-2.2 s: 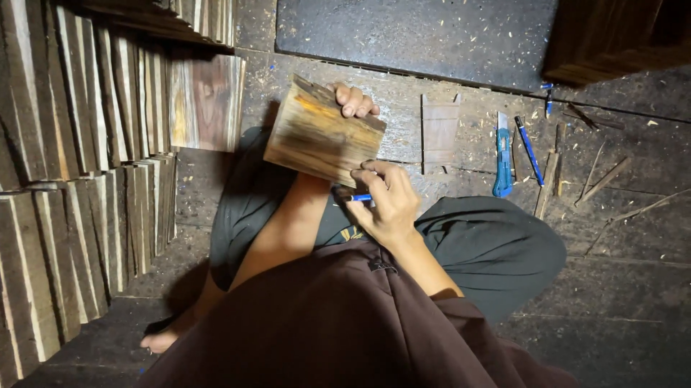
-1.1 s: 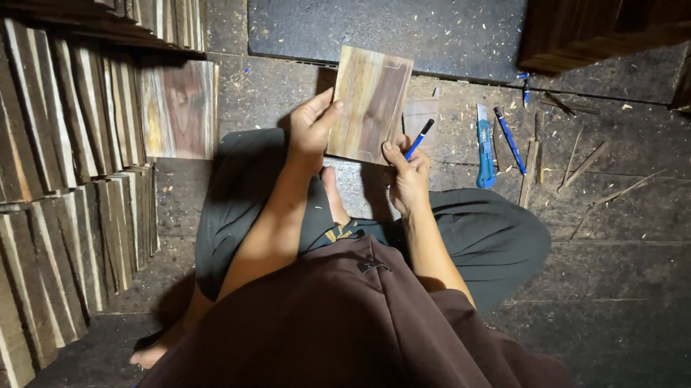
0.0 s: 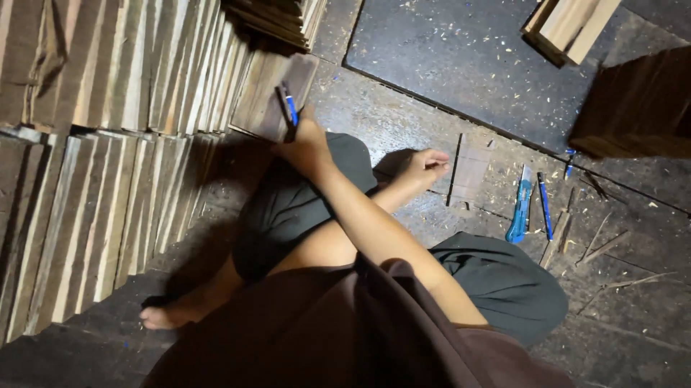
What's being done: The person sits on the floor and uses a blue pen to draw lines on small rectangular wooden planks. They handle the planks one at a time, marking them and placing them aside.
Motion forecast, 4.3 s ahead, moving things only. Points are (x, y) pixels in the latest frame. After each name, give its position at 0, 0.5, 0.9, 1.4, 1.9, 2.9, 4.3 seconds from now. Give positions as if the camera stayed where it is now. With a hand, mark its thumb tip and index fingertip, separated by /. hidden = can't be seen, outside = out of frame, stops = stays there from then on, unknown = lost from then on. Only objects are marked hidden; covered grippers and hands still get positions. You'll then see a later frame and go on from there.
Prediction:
wooden plank with purple-brown and grey grain: (272, 95) (284, 93) (284, 120) stops
golden wooden plank with a pale edge: hidden hidden outside outside outside (505, 182) (462, 182)
blue pen with a black end: (290, 107) (303, 95) (496, 117) outside outside (507, 231) (441, 243)
left hand: (410, 161)/(413, 143) (431, 165)/(432, 151) (437, 173)/(438, 159) (445, 177)/(447, 165) (449, 174)/(450, 159) (454, 182)/(457, 154) (430, 158)/(439, 152)
right hand: (269, 150)/(296, 117) (298, 129)/(317, 93) (467, 119)/(507, 102) outside outside (481, 212)/(489, 212) (425, 228)/(435, 218)

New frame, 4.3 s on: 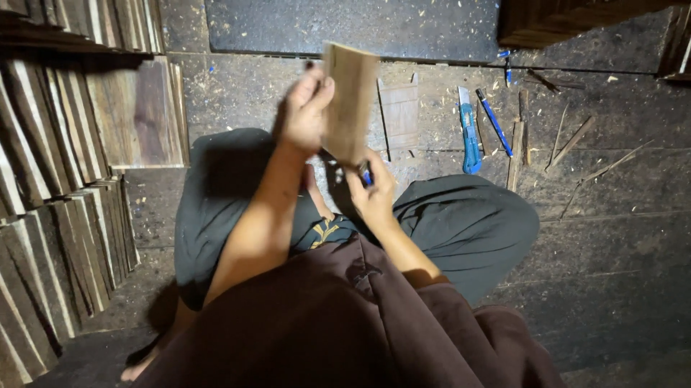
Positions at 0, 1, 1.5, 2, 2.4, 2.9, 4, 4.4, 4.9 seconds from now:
golden wooden plank with a pale edge: (348, 102) (343, 102) (341, 103) (353, 102) (361, 99) (357, 96) (332, 109) (334, 102) (339, 102)
blue pen with a black end: (366, 175) (376, 145) (402, 129) (399, 139) (403, 146) (415, 147) (376, 143) (387, 132) (409, 125)
left hand: (327, 85)/(338, 72) (320, 115)/(307, 79) (318, 122)/(311, 84) (327, 121)/(322, 84) (340, 115)/(336, 85) (342, 102)/(334, 79) (316, 114)/(301, 86) (318, 140)/(314, 83) (328, 145)/(325, 82)
right hand: (344, 165)/(351, 150) (355, 150)/(369, 131) (390, 138)/(406, 121) (371, 146)/(380, 134) (378, 144)/(385, 130) (375, 146)/(389, 130) (355, 151)/(362, 130) (377, 136)/(385, 119) (389, 140)/(418, 121)

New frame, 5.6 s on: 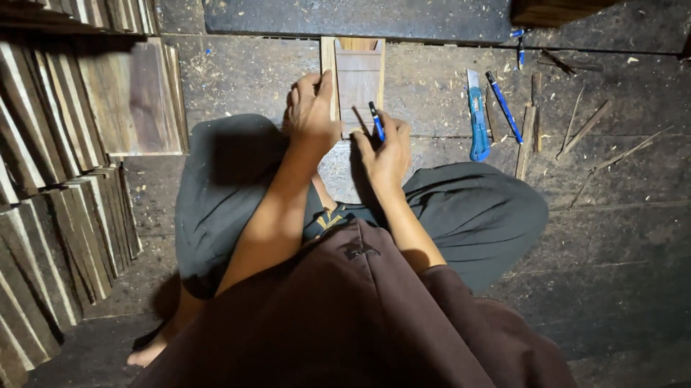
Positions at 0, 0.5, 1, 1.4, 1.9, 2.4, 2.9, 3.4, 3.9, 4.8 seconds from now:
blue pen with a black end: (378, 125) (379, 124) (445, 126) (408, 67) (412, 127) (414, 57) (413, 64) (410, 160) (382, 136) (373, 127)
left hand: (342, 124)/(329, 73) (343, 138)/(336, 74) (363, 130)/(354, 78) (361, 121)/(356, 77) (364, 114)/(355, 76) (363, 125)/(355, 80) (360, 126)/(356, 80) (356, 119)/(356, 79) (356, 112)/(337, 67) (346, 115)/(333, 68)
right hand: (354, 133)/(378, 113) (366, 129)/(378, 111) (446, 110)/(421, 109) (396, 61)/(398, 53) (394, 115)/(391, 117) (396, 50)/(398, 56) (395, 58)/(397, 73) (385, 150)/(387, 149) (368, 143)/(385, 116) (366, 132)/(374, 108)

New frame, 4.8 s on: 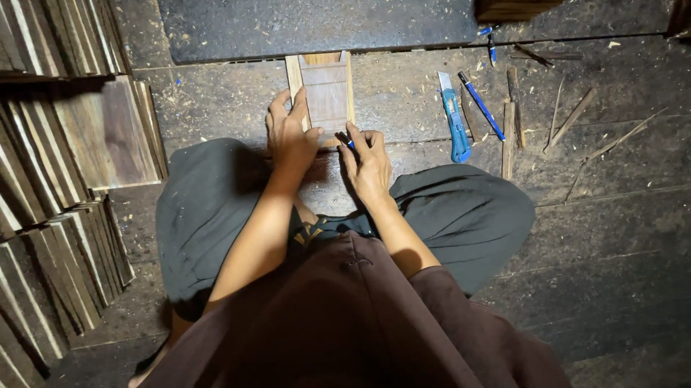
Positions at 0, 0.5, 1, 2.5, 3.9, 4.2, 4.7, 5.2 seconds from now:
thin tapered grey-brown template: (325, 97) (324, 96) (324, 96) (341, 107) stops
blue pen with a black end: (349, 143) (348, 142) (348, 141) hidden hidden (338, 185) (386, 105) (359, 81)
left hand: (323, 134)/(305, 90) (324, 134)/(305, 90) (324, 134)/(305, 90) (326, 94)/outside (324, 78)/outside (333, 90)/outside (328, 148)/(327, 104) (336, 150)/(327, 106)
right hand: (342, 149)/(347, 125) (342, 148)/(347, 125) (343, 148)/(348, 125) (306, 125)/(302, 101) (299, 112)/(303, 92) (333, 185)/(334, 175) (369, 98)/(374, 97) (348, 69)/(352, 67)

